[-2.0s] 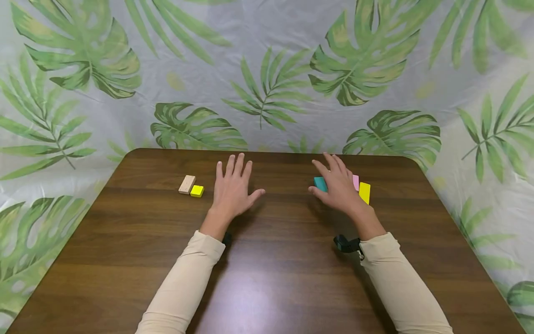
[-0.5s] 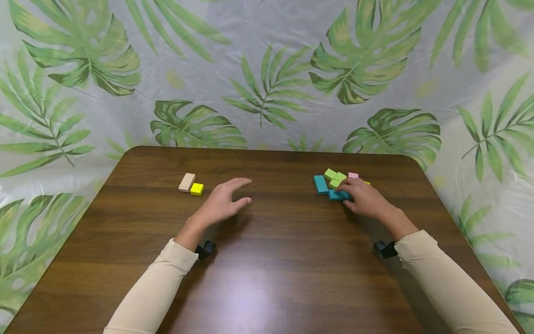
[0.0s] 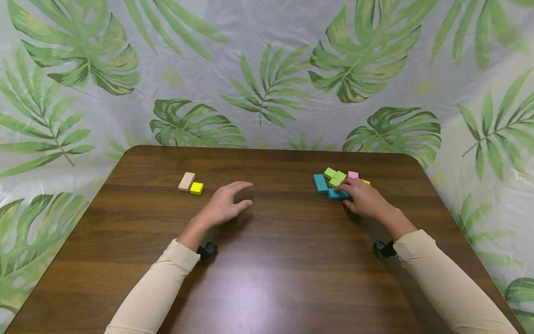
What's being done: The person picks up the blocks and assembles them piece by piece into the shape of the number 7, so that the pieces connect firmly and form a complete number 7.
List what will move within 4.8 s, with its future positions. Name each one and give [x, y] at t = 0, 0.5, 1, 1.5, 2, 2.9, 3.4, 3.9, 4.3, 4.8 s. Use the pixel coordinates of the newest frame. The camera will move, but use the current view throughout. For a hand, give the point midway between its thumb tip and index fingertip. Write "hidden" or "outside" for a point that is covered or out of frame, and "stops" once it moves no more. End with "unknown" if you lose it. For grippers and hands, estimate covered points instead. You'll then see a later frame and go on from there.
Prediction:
teal rectangular block: [320, 183] [320, 183] [320, 183] [320, 183] [321, 185] [318, 198] [317, 198] [314, 200] [304, 201] [289, 204]
left hand: [257, 193] [261, 196] [308, 189] [321, 190] [319, 190] [322, 198] [322, 199] [318, 201] [309, 202] [295, 205]

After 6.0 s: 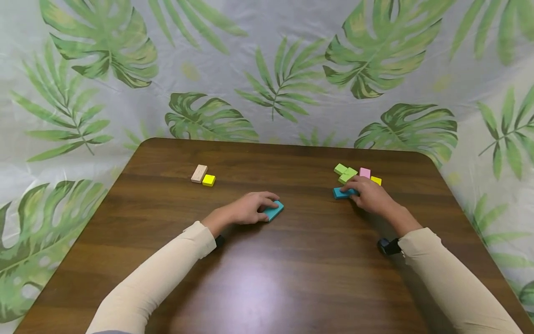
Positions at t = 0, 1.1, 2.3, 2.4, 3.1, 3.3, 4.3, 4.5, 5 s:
teal rectangular block: [344, 193] [333, 193] [319, 184] [318, 184] [312, 181] [310, 180] [299, 185] [297, 186] [289, 190]
right hand: [349, 193] [338, 192] [323, 182] [322, 182] unknown

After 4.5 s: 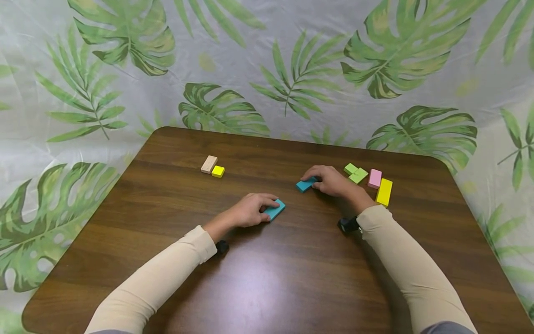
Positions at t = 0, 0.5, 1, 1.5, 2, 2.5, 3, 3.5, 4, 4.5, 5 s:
teal rectangular block: [275, 210] [274, 210] [274, 209] [274, 210] [274, 210] [275, 212] [275, 220] stops
teal rectangular block: [306, 184] [298, 188] [294, 190] [291, 193] [289, 194] [286, 198] [284, 205] [285, 205] [287, 202] stops
right hand: [309, 181] [301, 185] [297, 188] [294, 192] [293, 193] [291, 195] [289, 201] [289, 201] [294, 199] stops

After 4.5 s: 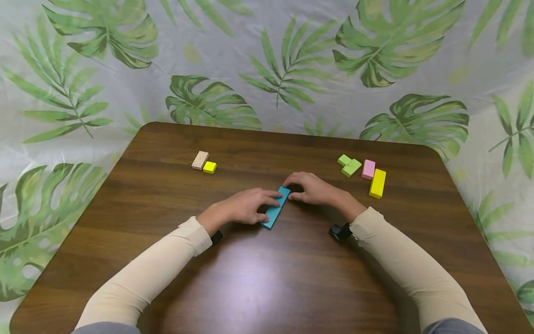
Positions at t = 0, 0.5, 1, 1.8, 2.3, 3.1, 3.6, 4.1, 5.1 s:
right hand: [288, 193] [287, 191] [287, 191] [287, 191] [287, 191] [334, 168] [360, 163] [358, 167] [355, 170]

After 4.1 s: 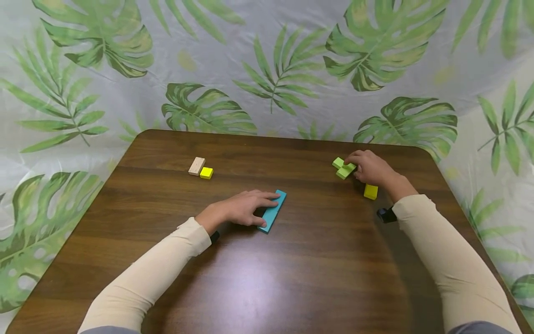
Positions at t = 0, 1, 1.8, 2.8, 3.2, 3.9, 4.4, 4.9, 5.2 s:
long lime green block: [346, 170] [346, 171] [344, 173] [342, 174] [342, 177] [326, 182] [317, 182] [311, 179] [306, 179]
right hand: [352, 169] [349, 171] [347, 174] [346, 174] [345, 177] [329, 181] [320, 180] [314, 177] [309, 177]

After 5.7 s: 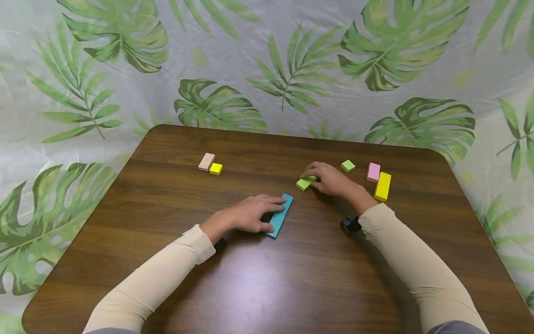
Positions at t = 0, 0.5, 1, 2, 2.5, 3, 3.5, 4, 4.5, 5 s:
long lime green block: [305, 183] [296, 188] stops
right hand: [309, 180] [299, 186] [296, 188] [295, 188] [295, 188] [295, 189] [296, 188] [295, 188] [295, 189] [306, 183]

